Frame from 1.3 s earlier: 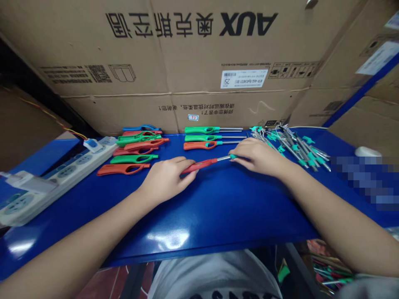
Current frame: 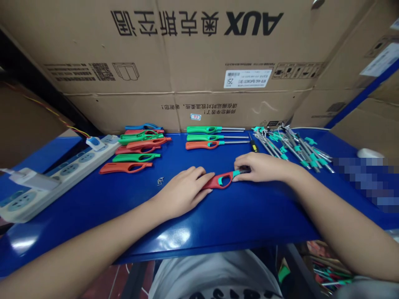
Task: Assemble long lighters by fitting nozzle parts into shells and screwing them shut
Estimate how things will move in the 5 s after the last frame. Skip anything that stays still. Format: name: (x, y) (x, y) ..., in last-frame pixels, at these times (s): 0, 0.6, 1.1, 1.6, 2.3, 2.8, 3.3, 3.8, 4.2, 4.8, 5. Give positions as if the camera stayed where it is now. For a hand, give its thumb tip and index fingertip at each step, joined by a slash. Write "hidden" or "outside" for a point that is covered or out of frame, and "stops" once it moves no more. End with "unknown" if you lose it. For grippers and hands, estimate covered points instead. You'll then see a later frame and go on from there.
red long lighter: (221, 180) (223, 183) (231, 186) (224, 191) (227, 187) stops
black and yellow screwdriver: (254, 146) (260, 149) (248, 131) (183, 164) (207, 146) (244, 137) (244, 138) (242, 143) (230, 160) (224, 153) (229, 147)
left hand: (211, 190)/(215, 176) (198, 193)/(207, 180) (203, 200)/(214, 188) (206, 203)/(217, 191) (214, 196)/(220, 186) (212, 173)/(211, 163) (211, 177)/(213, 176) (216, 185)/(218, 185) (222, 205)/(223, 207) (221, 198)/(220, 201) (218, 196)/(219, 175)
right hand: (234, 181)/(241, 177) (263, 155)/(253, 150) (241, 131)/(241, 129) (186, 162)/(188, 159) (214, 134)/(213, 140) (251, 122)/(248, 130) (248, 122)/(249, 132) (241, 127)/(244, 135) (226, 162)/(219, 156) (215, 165)/(215, 135) (218, 158)/(223, 129)

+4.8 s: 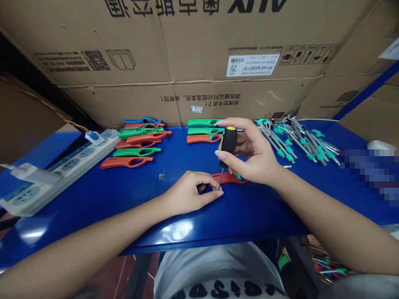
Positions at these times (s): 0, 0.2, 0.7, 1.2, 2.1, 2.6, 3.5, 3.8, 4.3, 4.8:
black and yellow screwdriver: (228, 145) (233, 138) (228, 142) (225, 146) (215, 149) (218, 148) (222, 146) (219, 144) (221, 145) (229, 150)
left hand: (223, 192)/(222, 195) (221, 190)/(221, 169) (214, 187)/(222, 173) (214, 187)/(222, 176) (217, 188)/(222, 180) (218, 189)/(222, 182) stops
right hand: (217, 159)/(217, 127) (220, 151)/(227, 119) (216, 156)/(221, 124) (215, 160)/(217, 129) (216, 156)/(203, 129) (220, 152)/(208, 129) (222, 143)/(212, 126) (226, 141)/(209, 120) (221, 145)/(211, 124) (217, 156)/(216, 138)

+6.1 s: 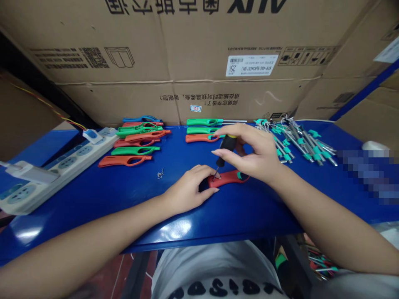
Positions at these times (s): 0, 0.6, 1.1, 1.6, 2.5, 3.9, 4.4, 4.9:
right hand: (218, 153)/(213, 136) (229, 143)/(208, 133) (225, 145)/(206, 129) (222, 148)/(212, 135) (216, 153)/(220, 143) (228, 146)/(205, 132) (223, 148)/(206, 132) (215, 155)/(207, 141)

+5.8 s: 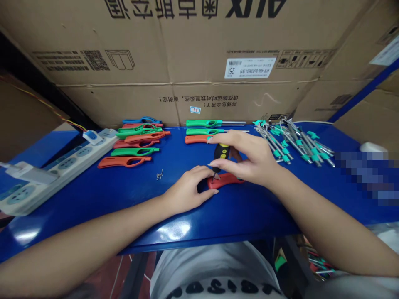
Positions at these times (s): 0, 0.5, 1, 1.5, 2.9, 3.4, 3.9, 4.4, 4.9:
red long lighter: (227, 179) (227, 179) (225, 180) (224, 180) (225, 181) (218, 173) (218, 152) (208, 128) (204, 128)
black and yellow screwdriver: (221, 155) (219, 154) (217, 155) (214, 158) (220, 158) (255, 119) (276, 111) (262, 127) (256, 134)
left hand: (218, 191)/(219, 181) (218, 191)/(219, 182) (218, 191)/(219, 181) (218, 190)/(219, 181) (216, 188)/(218, 180) (197, 180)/(208, 171) (200, 152)/(208, 150) (196, 130)/(199, 132) (190, 125)/(191, 118)
right hand: (211, 165)/(208, 146) (223, 151)/(204, 142) (224, 154)/(202, 139) (222, 154)/(195, 146) (220, 158)/(202, 141) (246, 114)/(252, 112) (269, 112)/(269, 111) (258, 129)/(258, 127) (252, 137)/(251, 135)

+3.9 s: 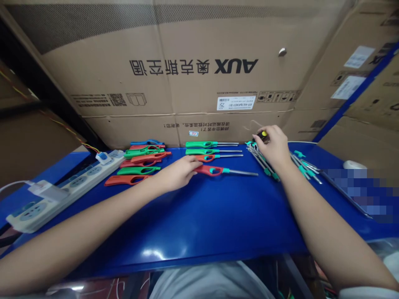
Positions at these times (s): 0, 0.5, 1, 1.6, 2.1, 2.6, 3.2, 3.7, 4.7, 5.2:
red long lighter: (212, 171) (205, 149) (201, 150) stops
black and yellow screwdriver: (261, 135) (253, 148) (248, 154) (247, 156) stops
green lighter shell half: (145, 151) (145, 151) (145, 151) (152, 149) (158, 145) (205, 190) (204, 177) (206, 181) (210, 181) (203, 179)
green lighter shell half: hidden hidden hidden hidden hidden (206, 194) (205, 186) (210, 201) (215, 196) (205, 192)
metal nozzle insert with wires: hidden hidden hidden hidden hidden hidden hidden hidden (264, 150) (238, 145)
left hand: (197, 170)/(205, 169) (195, 151)/(198, 152) (189, 147)/(190, 140) (152, 152)/(148, 152) (160, 149)/(156, 148) (206, 197)/(210, 185) (195, 193)/(198, 172) (200, 189)/(203, 175) (205, 203)/(206, 196) (197, 197)/(197, 188)
right hand: (255, 136)/(256, 135) (249, 150)/(249, 148) (245, 156)/(244, 154) (229, 157)/(226, 154) (217, 174)/(211, 165) (214, 195)/(215, 193) (222, 172)/(225, 174) (219, 194)/(230, 193) (264, 155)/(265, 156) (248, 152)/(247, 152)

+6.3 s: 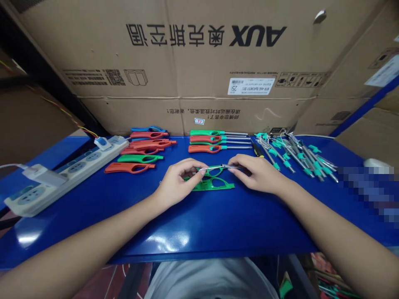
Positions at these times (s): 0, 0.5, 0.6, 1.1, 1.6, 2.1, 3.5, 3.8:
metal nozzle insert with wires: (223, 167) (223, 168) (223, 168) (224, 171) (225, 172) (232, 185) stops
left hand: (206, 172)/(209, 170) (210, 180)/(206, 177) (211, 181)/(208, 179) (208, 185)/(216, 173) (207, 182)/(210, 171) (207, 183)/(214, 182) (204, 180)/(211, 178) (205, 180)/(211, 177)
right hand: (232, 171)/(229, 168) (231, 173)/(228, 169) (231, 173)/(228, 169) (230, 175)/(227, 172) (235, 175)/(235, 175) (239, 185)/(241, 185) (240, 182)/(246, 189) (241, 182)/(245, 189)

